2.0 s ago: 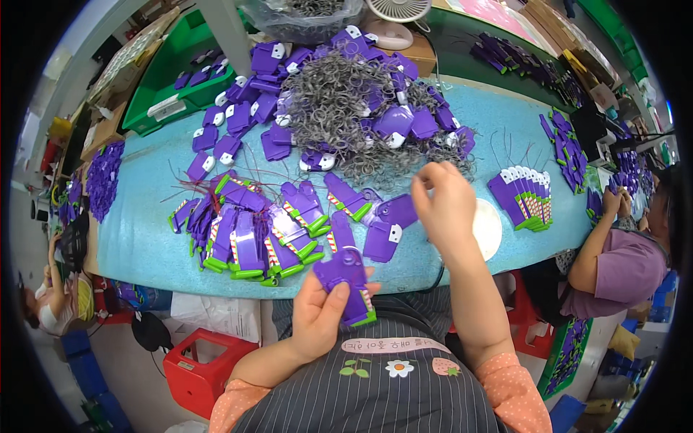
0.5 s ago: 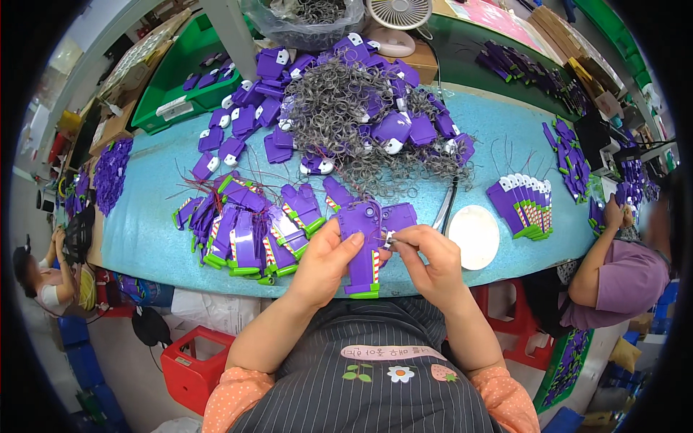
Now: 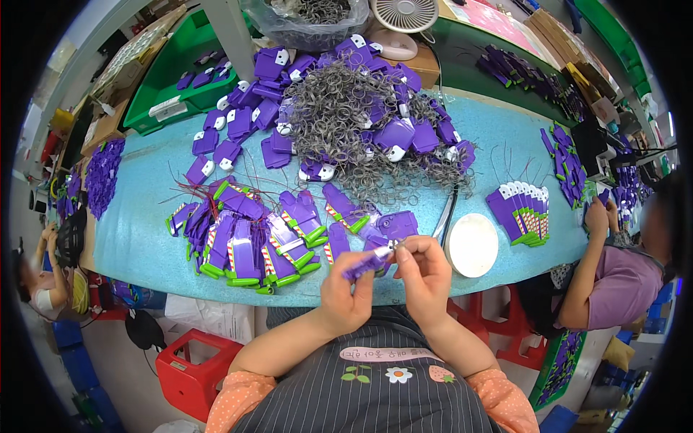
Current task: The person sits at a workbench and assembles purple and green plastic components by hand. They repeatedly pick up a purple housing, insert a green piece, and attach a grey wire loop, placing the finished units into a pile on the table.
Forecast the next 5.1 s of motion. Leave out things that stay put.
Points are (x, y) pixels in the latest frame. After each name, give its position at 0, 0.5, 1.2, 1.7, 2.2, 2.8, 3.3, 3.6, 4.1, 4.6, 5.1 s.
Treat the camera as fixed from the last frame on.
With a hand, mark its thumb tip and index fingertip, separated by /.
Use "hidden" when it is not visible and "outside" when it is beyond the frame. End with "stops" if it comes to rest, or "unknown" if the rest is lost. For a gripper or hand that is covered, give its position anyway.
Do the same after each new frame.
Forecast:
purple wing piece with green tip: (366, 266) (383, 287) (375, 296) (374, 303) (391, 317) (371, 339) (359, 344) (364, 347) (374, 338) (367, 338) (375, 306)
purple housing base half: (363, 265) (385, 283) (367, 262) (359, 283) (387, 292) (368, 321) (356, 317) (366, 321) (386, 308) (379, 319) (357, 286)
purple housing cover with white corner: (377, 245) (377, 245) (377, 245) (377, 245) (377, 245) (377, 245) (398, 305) (370, 318) (383, 309) (375, 323) (360, 287)
grey wire spring loop: (397, 246) (403, 253) (398, 279) (482, 246) (411, 294) (386, 321) (371, 304) hidden hidden hidden hidden
left hand: (369, 272)/(365, 251) (384, 279)/(384, 267) (366, 273)/(382, 264) (363, 302)/(370, 273) (385, 312)/(399, 284) (362, 339)/(383, 316) (360, 342)/(367, 307) (369, 345)/(379, 310) (384, 319)/(383, 313) (377, 333)/(380, 317) (358, 293)/(362, 280)
right hand: (400, 253)/(401, 252) (405, 259)/(405, 256) (417, 288)/(414, 279) (492, 255)/(494, 256) (424, 299)/(423, 296) (395, 306)/(395, 293) (407, 312)/(410, 296) (382, 317)/(372, 299) (399, 302)/(406, 266) (391, 320)/(404, 307) (390, 325)/(393, 315)

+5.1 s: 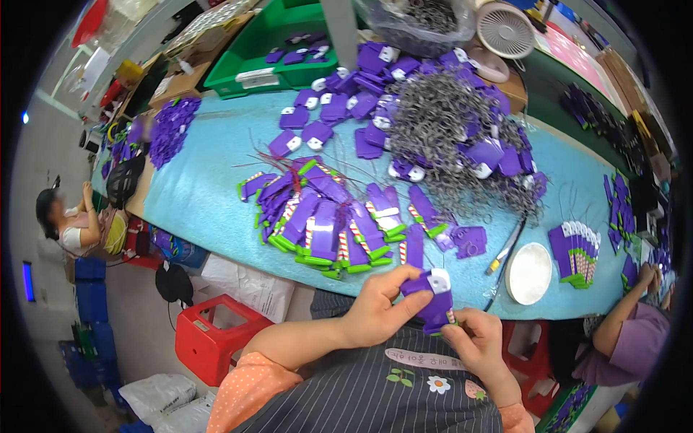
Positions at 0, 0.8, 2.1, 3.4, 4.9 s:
purple wing piece with green tip: (436, 311) (554, 269) (554, 255) stops
purple housing base half: (422, 289) (557, 245) hidden hidden hidden
purple housing cover with white corner: (429, 290) (561, 246) (552, 239) stops
purple wing piece with green tip: (413, 247) (413, 247) (413, 247) (407, 336) (419, 338)
purple housing cover with white corner: (317, 134) hidden (430, 303) (435, 283) (435, 283)
purple housing base half: hidden hidden (424, 304) (424, 313) (428, 327)
left hand: (425, 295)/(430, 284) (359, 165)/(344, 130) (412, 322)/(429, 282) (416, 316)/(430, 315) (417, 333)/(430, 318)
right hand: (440, 333)/(445, 324) (556, 265)/(563, 252) (414, 326)/(443, 286) (443, 247)/(429, 232) (462, 252)/(462, 249)

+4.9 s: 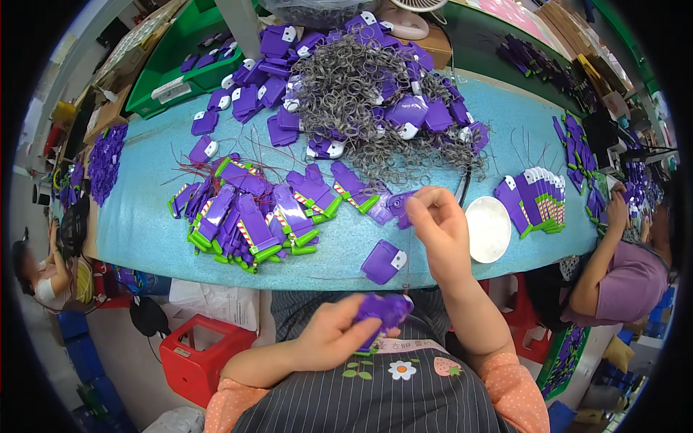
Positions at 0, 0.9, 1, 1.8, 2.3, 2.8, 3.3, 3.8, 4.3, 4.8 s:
purple wing piece with green tip: (377, 323) (361, 301) (359, 300) (373, 308) (399, 306) (403, 310) (364, 327) (366, 330) (375, 334) (379, 314)
purple housing cover with white corner: (383, 262) (383, 262) (383, 262) (383, 262) (383, 262) (383, 262) (385, 265) (376, 303) (390, 306) (385, 304)
purple housing base half: (383, 310) (345, 279) (342, 277) (362, 285) (396, 280) (408, 306) (359, 300) (370, 305) (383, 306) (379, 303)
grey wire spring loop: hidden hidden hidden (482, 243) (447, 277) (425, 300) (373, 290) hidden hidden hidden
left hand: (372, 318)/(384, 299) (349, 293)/(360, 270) (345, 293)/(358, 270) (362, 302)/(375, 278) (395, 300)/(408, 273) (395, 322)/(410, 302) (362, 322)/(370, 293) (371, 332)/(384, 295) (382, 318)/(392, 303) (378, 322)/(382, 302)
right hand: (403, 223)/(404, 220) (383, 257)/(389, 256) (392, 246)/(401, 246) (492, 250)/(493, 246) (453, 280)/(455, 279) (438, 299)/(446, 287) (390, 267)/(405, 252) (385, 302)/(376, 283) (398, 304)/(395, 278) (395, 308)/(407, 298)

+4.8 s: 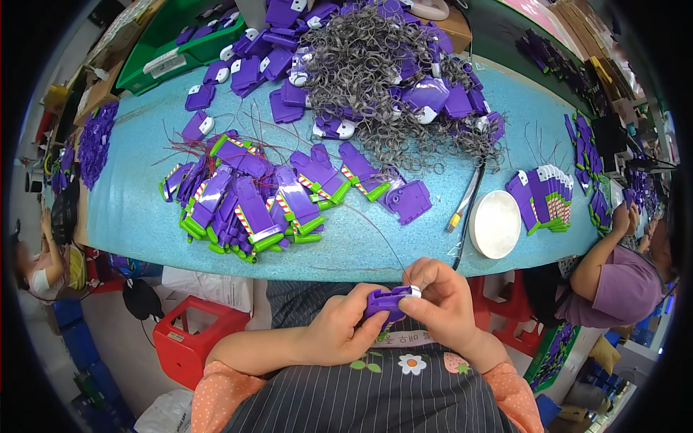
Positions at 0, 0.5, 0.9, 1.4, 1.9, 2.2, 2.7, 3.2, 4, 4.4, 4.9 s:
purple wing piece with green tip: (388, 311) (384, 279) (370, 281) (388, 303) (459, 274) (529, 211) (533, 194) (542, 200) stops
purple housing cover with white corner: (394, 300) (363, 249) (343, 249) (368, 281) (463, 253) (524, 188) (529, 177) (537, 180) stops
purple housing base half: (387, 298) (356, 250) (336, 251) (361, 283) (456, 255) hidden hidden hidden hidden hidden hidden
purple housing cover with white corner: (198, 127) (198, 127) (198, 127) (198, 127) (198, 127) (198, 123) (170, 124) (391, 268) (381, 245) stops
purple housing base half: hidden hidden hidden hidden hidden hidden hidden (382, 270) (290, 226) (324, 231) (367, 278)
purple wing piece with green tip: (317, 175) (317, 175) (317, 175) (317, 175) (317, 175) (317, 175) (317, 175) (317, 175) (340, 232) (354, 266) (359, 301)
left hand: (384, 317)/(389, 296) (366, 264)/(369, 252) (345, 257)/(351, 246) (370, 291)/(370, 281) (360, 275)/(360, 245) (202, 131)/(194, 112) (170, 125)/(167, 122) (383, 288)/(383, 246) (280, 222)/(292, 208) (319, 240)/(338, 219) (365, 286)/(376, 275)
right hand: (404, 304)/(417, 293) (406, 306)/(404, 289) (393, 302)/(392, 299) (393, 304)/(393, 301) (462, 267)/(471, 248) (537, 197)/(541, 198) (534, 190)/(555, 176) (385, 299)/(400, 236) (352, 215)/(331, 189) (378, 309)/(374, 280) (385, 211)/(371, 192)

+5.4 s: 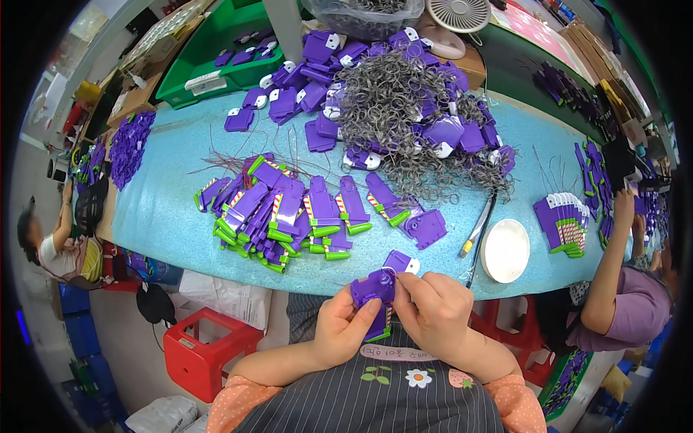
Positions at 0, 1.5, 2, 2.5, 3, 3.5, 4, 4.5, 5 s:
purple housing cover with white corner: (400, 265) (400, 265) (400, 265) (400, 265) (400, 265) (400, 265) (400, 265) (400, 265) (412, 281)
purple housing base half: (371, 288) (381, 285) (369, 283) (367, 279) (371, 280) (380, 283) (423, 290) (423, 318) (374, 305)
purple wing piece with green tip: (379, 311) (382, 294) (382, 308) (375, 304) (381, 309) (389, 305) (426, 316) (421, 322) (376, 331)
grey wire spring loop: hidden hidden hidden (459, 220) (463, 215) (506, 245) (478, 294) (443, 314) (386, 296)
left hand: (374, 304)/(382, 282) (382, 298)/(383, 276) (371, 299)/(381, 278) (370, 291)/(378, 274) (375, 294)/(382, 275) (382, 300)/(392, 277) (421, 310)/(434, 286) (413, 333)/(427, 315) (376, 327)/(383, 299)
right hand: (402, 287)/(405, 278) (398, 291)/(394, 277) (432, 267)/(429, 257) (468, 227)/(471, 223) (473, 214)/(480, 208) (518, 253)/(519, 253) (490, 297)/(491, 291) (457, 309)/(464, 309) (415, 285)/(426, 271)

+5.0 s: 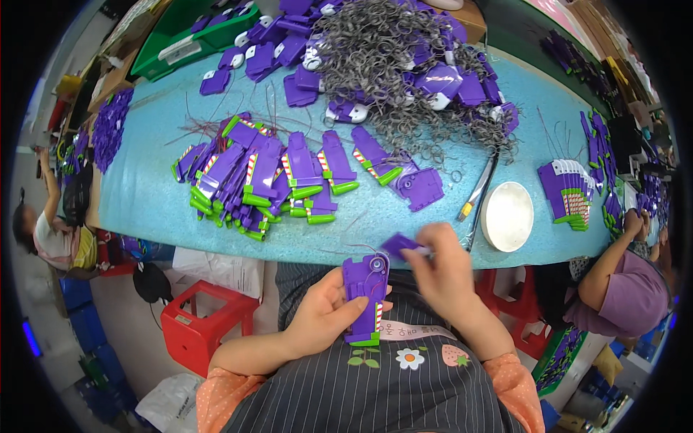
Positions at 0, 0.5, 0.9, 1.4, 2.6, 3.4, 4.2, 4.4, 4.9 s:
purple housing cover with white corner: (405, 248) (390, 285) (401, 282) (388, 286) (529, 225) (546, 174) stops
purple housing base half: (363, 275) (383, 289) (392, 283) (380, 283) (521, 228) hidden hidden hidden hidden
purple wing piece with green tip: (365, 305) (381, 316) (387, 312) (386, 299) (517, 248) (550, 194) stops
purple housing cover with white corner: (299, 91) (299, 91) (299, 91) (299, 91) hidden (376, 269) (383, 229) stops
purple housing base half: hidden hidden hidden hidden hidden (370, 272) (319, 230) (349, 226) (380, 265)
purple wing piece with green tip: (338, 161) (338, 161) (338, 161) (338, 161) (338, 161) (338, 161) (385, 214) (368, 258) (370, 293)
left hand: (365, 300)/(373, 268) (383, 317)/(397, 281) (390, 296)/(398, 282) (384, 295)/(392, 282) (320, 124)/(314, 65) (365, 291)/(378, 247) (315, 238)/(329, 221) (341, 234)/(363, 219) (378, 271)/(390, 261)
right hand: (409, 252)/(421, 237) (400, 287)/(391, 262) (412, 279)/(417, 261) (394, 298)/(406, 274) (532, 238)/(542, 214) (379, 291)/(390, 230) (401, 253)/(400, 224) (386, 305)/(378, 277) (398, 214)/(393, 198)

